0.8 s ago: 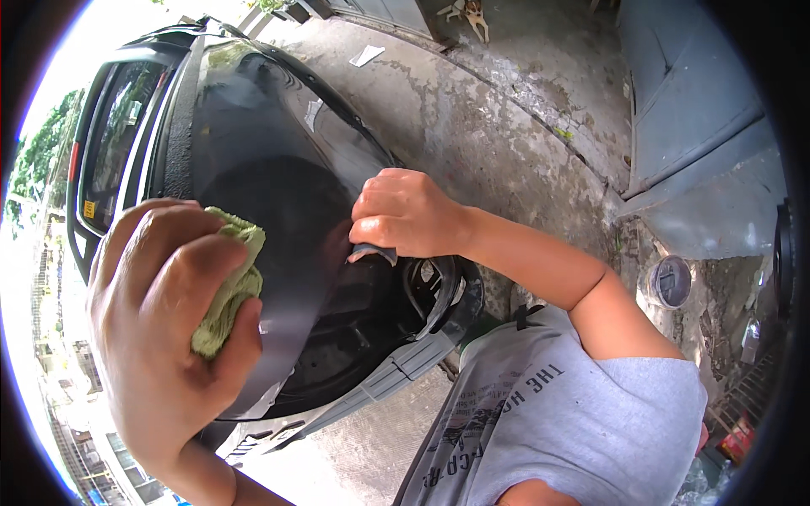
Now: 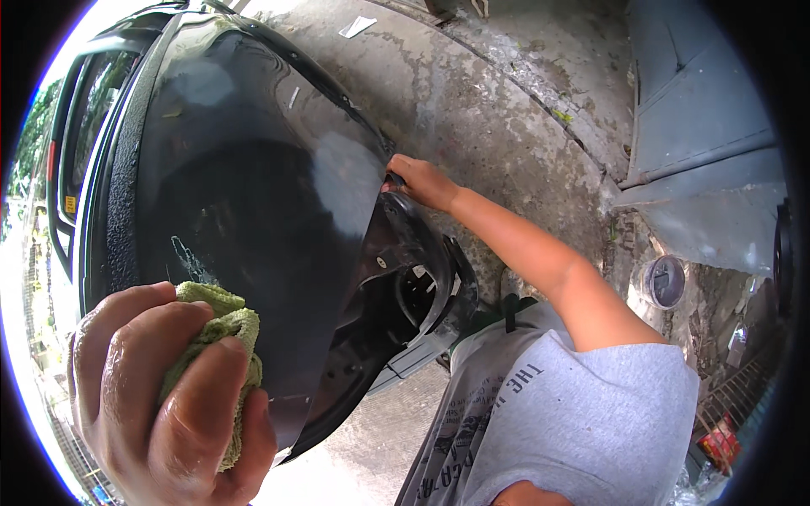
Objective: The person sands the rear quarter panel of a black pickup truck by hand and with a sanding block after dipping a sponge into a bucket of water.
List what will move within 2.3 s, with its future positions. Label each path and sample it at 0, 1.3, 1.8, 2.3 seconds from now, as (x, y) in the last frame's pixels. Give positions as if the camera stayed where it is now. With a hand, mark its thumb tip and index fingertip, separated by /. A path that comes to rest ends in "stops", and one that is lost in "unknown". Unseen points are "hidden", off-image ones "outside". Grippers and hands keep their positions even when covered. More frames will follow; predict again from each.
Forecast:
yellow-green cloth: (223, 354) (213, 304) (418, 222) (666, 199)
blue-gray sandpaper piece: (395, 178) (568, 185) (564, 152) hidden
left hand: (239, 412)/(234, 349) (210, 325)/(203, 287) (411, 219)/(409, 183) (664, 206)/(659, 178)
right hand: (388, 189)/(390, 173) (587, 200)/(585, 179) (570, 160)/(570, 157) (660, 182)/(642, 175)

